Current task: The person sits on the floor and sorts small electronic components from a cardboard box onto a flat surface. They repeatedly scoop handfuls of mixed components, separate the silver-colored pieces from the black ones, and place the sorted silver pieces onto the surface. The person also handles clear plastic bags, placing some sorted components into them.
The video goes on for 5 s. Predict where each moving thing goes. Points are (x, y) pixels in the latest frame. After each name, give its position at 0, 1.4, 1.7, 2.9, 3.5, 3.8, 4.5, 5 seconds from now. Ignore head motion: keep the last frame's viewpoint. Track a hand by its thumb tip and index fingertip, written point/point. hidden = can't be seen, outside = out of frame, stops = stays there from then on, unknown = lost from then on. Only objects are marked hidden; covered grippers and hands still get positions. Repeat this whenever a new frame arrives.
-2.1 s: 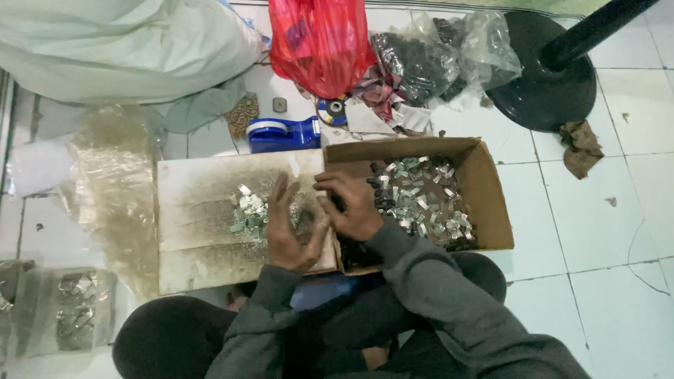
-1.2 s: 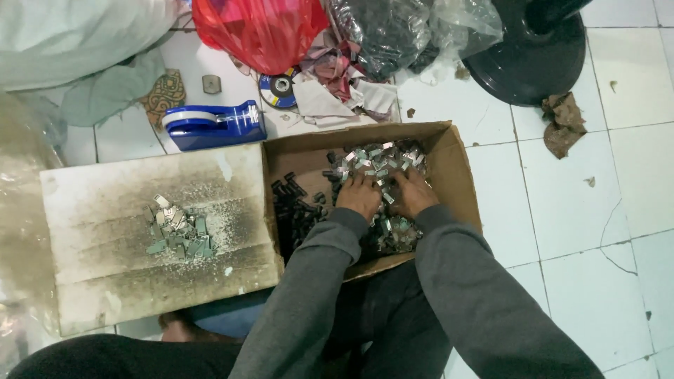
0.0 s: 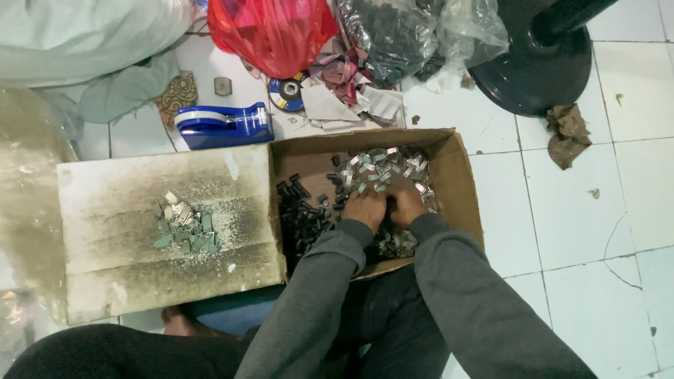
handful of silver metal pieces: hidden hidden hidden hidden hidden (369, 203) (371, 208) (348, 206)
left hand: (375, 209)/(379, 197) (356, 175)/(370, 183) (353, 171)/(348, 174) (343, 177)/(352, 180) (344, 179)/(351, 182) (345, 183)/(351, 184) (335, 179)/(358, 191) (296, 183)/(323, 183)
right hand: (391, 209)/(381, 196) (395, 191)/(393, 185) (376, 217)/(375, 189) (370, 223)/(375, 197) (372, 219)/(367, 202) (382, 213)/(386, 202) (391, 183)/(383, 188) (384, 170)/(379, 191)

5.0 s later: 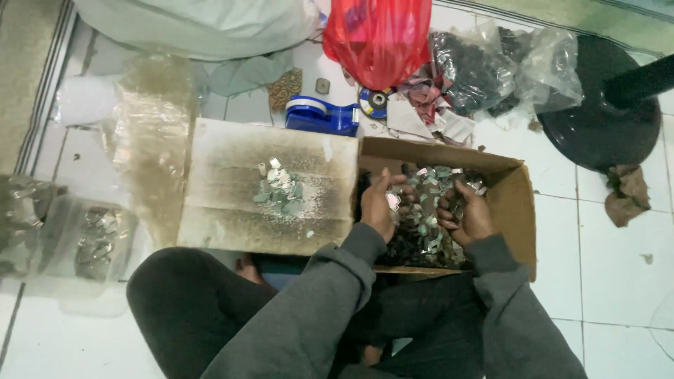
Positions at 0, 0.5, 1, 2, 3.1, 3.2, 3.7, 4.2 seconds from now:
handful of silver metal pieces: (421, 204) (294, 184) (274, 195) hidden hidden hidden hidden hidden
left hand: (384, 173)/(404, 179) (271, 159)/(285, 161) (244, 160)/(262, 154) (277, 182)/(259, 146) (448, 200)/(438, 172) (451, 205)/(444, 174) (446, 217)/(448, 180) (431, 214)/(436, 197)
right hand: (459, 180)/(450, 198) (313, 166)/(311, 181) (287, 200)/(294, 176) (279, 178)/(271, 164) (455, 187)/(482, 183) (454, 186)/(475, 179) (445, 202)/(454, 178) (455, 206)/(459, 202)

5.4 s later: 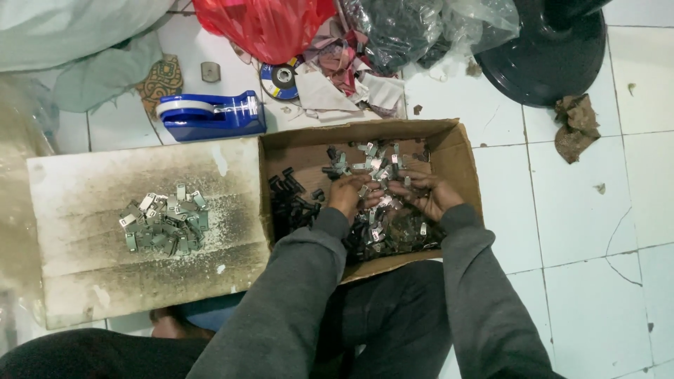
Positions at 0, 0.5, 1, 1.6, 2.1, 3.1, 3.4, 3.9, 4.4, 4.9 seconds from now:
handful of silver metal pieces: (385, 191) (389, 190) (391, 187) (386, 184) (389, 190) (380, 194) (382, 185) (239, 210) (154, 243) hidden
left hand: (361, 179)/(371, 178) (351, 166)/(372, 177) (378, 179)/(373, 176) (371, 194)/(370, 194) (385, 183)/(383, 182) (358, 154)/(385, 179) (368, 161)/(378, 173) (215, 189)/(213, 193) (73, 243)/(124, 210) (111, 231)/(93, 193)
right hand: (413, 185)/(398, 173) (416, 175)/(400, 165) (420, 171)/(416, 160) (384, 187)/(396, 189) (397, 182)/(395, 184) (388, 182)/(388, 178) (386, 166)/(385, 162) (247, 182)/(248, 178) (192, 213)/(177, 200) (168, 273)/(150, 195)

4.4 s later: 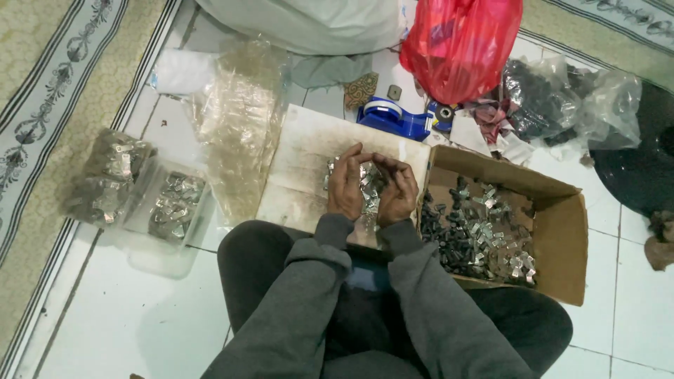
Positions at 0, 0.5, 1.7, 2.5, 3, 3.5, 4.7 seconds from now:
handful of silver metal pieces: hidden hidden hidden hidden hidden (485, 234) (459, 219)
left hand: (352, 158)/(369, 153) (364, 162)/(340, 137) (462, 210)/(457, 189) (469, 235)/(475, 218) (479, 238)/(481, 218) (476, 206)/(490, 221) (457, 206)/(468, 208)
right hand: (397, 174)/(388, 162) (344, 213)/(364, 153) (496, 182)/(494, 178) (474, 239)/(473, 218) (487, 230)/(488, 225) (500, 232)/(486, 224) (470, 233)/(479, 214)

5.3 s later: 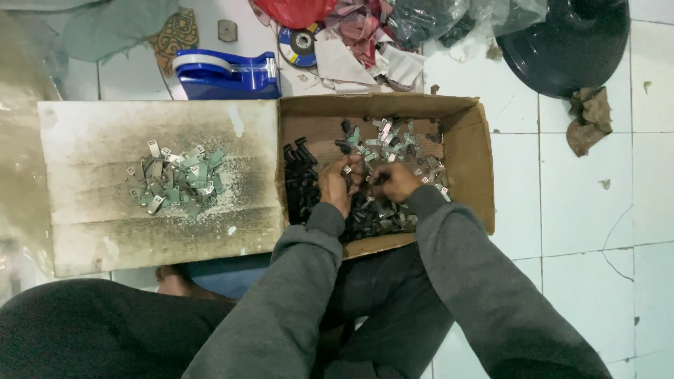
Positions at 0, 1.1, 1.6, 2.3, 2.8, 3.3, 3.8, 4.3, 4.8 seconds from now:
handful of silver metal pieces: (352, 175) (368, 180) (364, 178) (327, 184) (194, 192) (172, 190) hidden hidden hidden
left hand: (344, 162)/(359, 158) (350, 155)/(370, 159) (350, 153)/(370, 156) (337, 172)/(335, 170) (178, 186)/(163, 161) (129, 164)/(117, 141) (149, 170)/(133, 148) (218, 195)/(182, 166) (397, 222)/(396, 215)
right hand: (370, 193)/(372, 182) (386, 177)/(385, 168) (382, 173)/(375, 162) (353, 151)/(332, 152) (225, 181)/(212, 153) (168, 244)/(173, 151) (164, 202)/(163, 173) (287, 155)/(285, 145) (434, 227)/(426, 179)

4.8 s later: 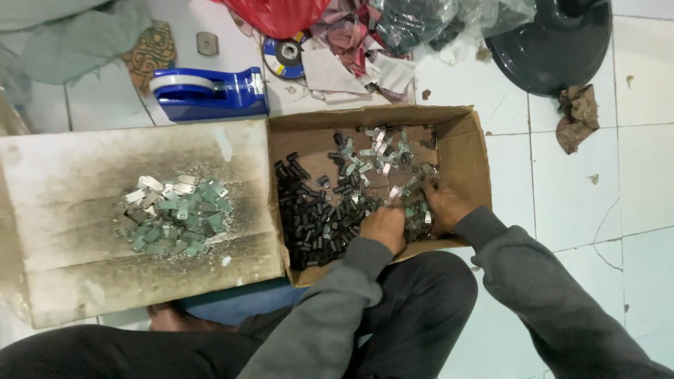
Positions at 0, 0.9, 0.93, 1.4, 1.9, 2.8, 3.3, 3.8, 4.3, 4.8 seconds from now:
handful of silver metal pieces: hidden hidden hidden (425, 224) (431, 217) (416, 208) (406, 194) (404, 191) (266, 214) (180, 225)
left hand: (400, 236)/(399, 227) (417, 228)/(415, 235) (417, 228)/(415, 235) (417, 224)/(414, 221) (426, 193)/(418, 199) (400, 183)/(417, 188) (399, 173)/(419, 173) (397, 163)/(411, 171) (219, 204)/(238, 194) (105, 241)/(136, 199)
right hand: (435, 234)/(425, 186) (426, 227)/(416, 204) (425, 226)/(415, 205) (429, 242)/(427, 220) (434, 226)/(428, 211) (439, 192)/(434, 190) (434, 181)/(430, 172) (440, 169)/(420, 169) (287, 194)/(284, 181) (227, 210)/(212, 179)

